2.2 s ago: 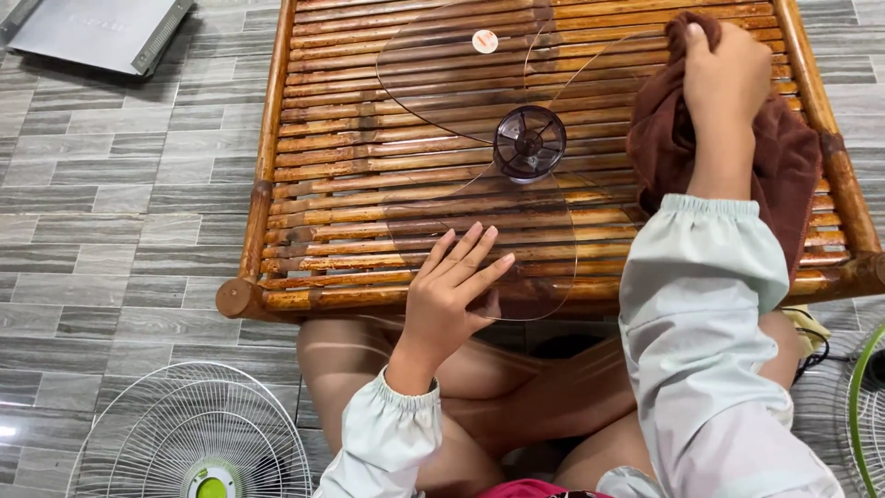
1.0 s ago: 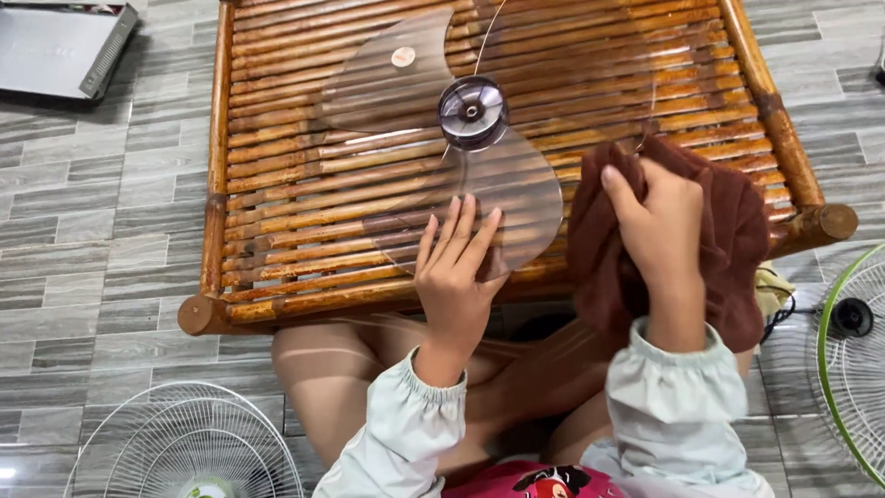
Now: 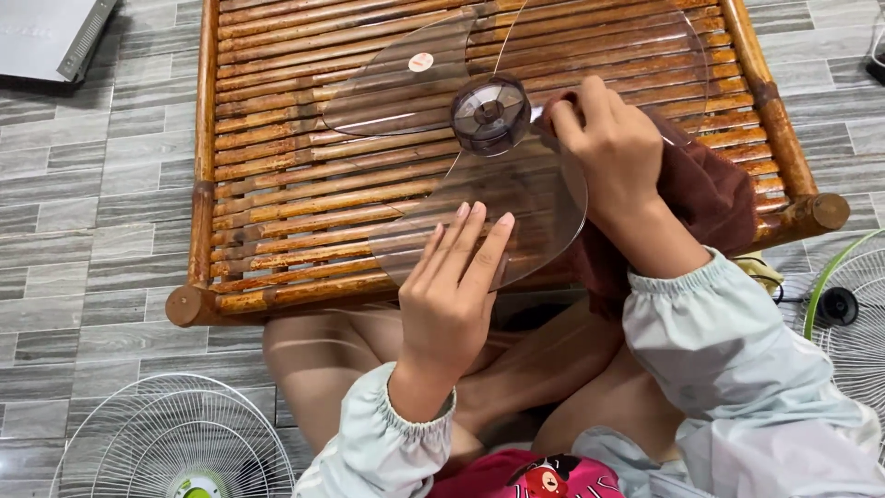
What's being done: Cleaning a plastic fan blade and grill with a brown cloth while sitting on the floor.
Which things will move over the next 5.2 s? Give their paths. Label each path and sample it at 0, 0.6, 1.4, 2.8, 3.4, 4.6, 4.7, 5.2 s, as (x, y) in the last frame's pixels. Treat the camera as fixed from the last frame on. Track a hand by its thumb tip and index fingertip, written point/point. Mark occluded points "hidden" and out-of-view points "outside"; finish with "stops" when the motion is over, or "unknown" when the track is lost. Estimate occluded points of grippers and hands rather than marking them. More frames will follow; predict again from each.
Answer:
clear plastic fan blade: (491, 115) (474, 112) (463, 126) stops
brown cloth: (666, 194) (669, 244) (635, 145) (617, 159) (612, 158) (625, 173) stops
left hand: (497, 267)/(504, 217) (480, 256)/(484, 218) (480, 270)/(481, 243) (485, 266)/(493, 241) stops
right hand: (570, 106)/(572, 110) (687, 152)/(707, 138) (513, 89)/(511, 48) (480, 115)/(466, 108) (487, 139)/(457, 128) (482, 151)/(468, 110) (480, 154)/(462, 117) (476, 168)/(455, 116)

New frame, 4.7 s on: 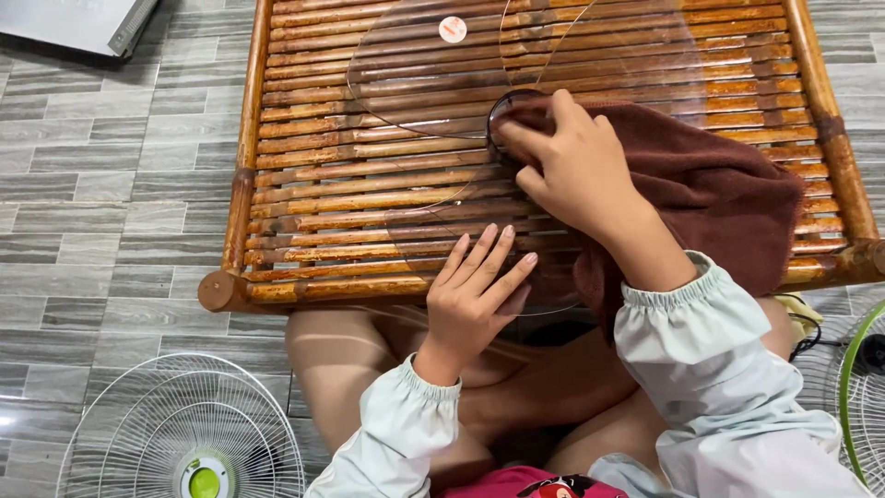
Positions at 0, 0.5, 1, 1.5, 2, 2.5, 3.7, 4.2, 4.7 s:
brown cloth: (678, 194) (677, 199) (676, 208) (673, 221) (668, 219) (665, 215) (664, 229) stops
right hand: (528, 163)/(513, 123) (521, 176)/(505, 122) (531, 169)/(533, 111) (516, 175)/(549, 164) (508, 183)/(522, 123) (511, 169)/(515, 116) (519, 190)/(533, 130) (521, 188)/(538, 139) (535, 177)/(533, 131)

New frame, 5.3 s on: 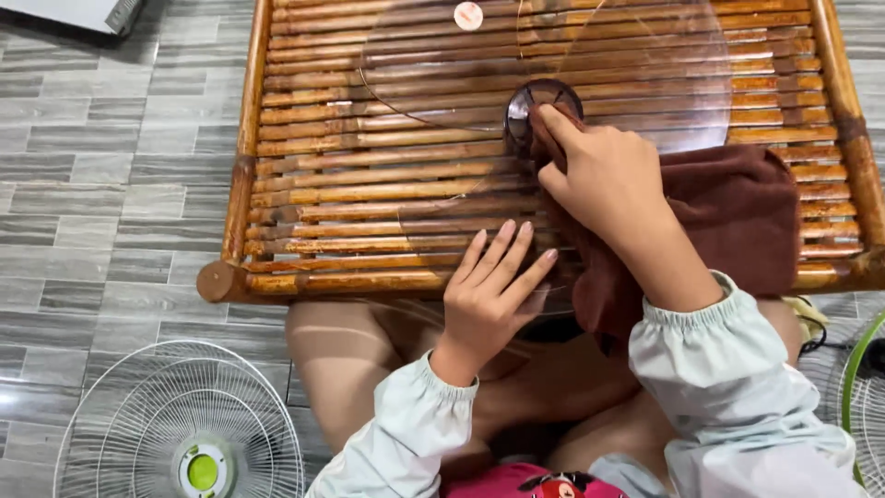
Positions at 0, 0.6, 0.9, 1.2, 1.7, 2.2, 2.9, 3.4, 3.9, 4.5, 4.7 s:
brown cloth: (684, 221) (686, 222) (673, 223) (680, 223) (676, 229) (674, 228) (659, 233) (655, 249) (664, 226) (665, 234) (659, 243)
right hand: (556, 166)/(544, 117) (555, 167)/(561, 125) (539, 165)/(555, 136) (535, 165)/(553, 119) (541, 157)/(538, 114) (547, 161)/(536, 113) (531, 168)/(533, 156) (581, 155)/(554, 131) (592, 91)/(541, 106) (606, 137)/(550, 122) (590, 163)/(546, 130)

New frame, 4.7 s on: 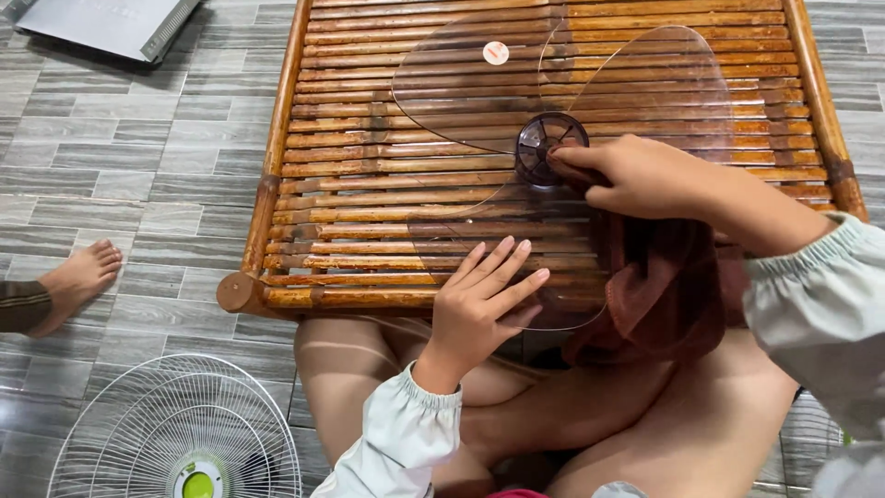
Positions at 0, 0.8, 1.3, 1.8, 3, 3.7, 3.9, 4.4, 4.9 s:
brown cloth: (661, 274) (654, 281) (654, 275) (658, 274) (683, 257) (691, 256) (691, 256) (694, 264) (700, 262)
right hand: (596, 196)/(554, 163) (603, 179)/(573, 156) (609, 181)/(571, 156) (592, 177)/(552, 152) (567, 187)/(567, 147) (564, 189)/(558, 145) (565, 193)/(560, 156) (563, 203)/(546, 157) (564, 191)/(562, 149)

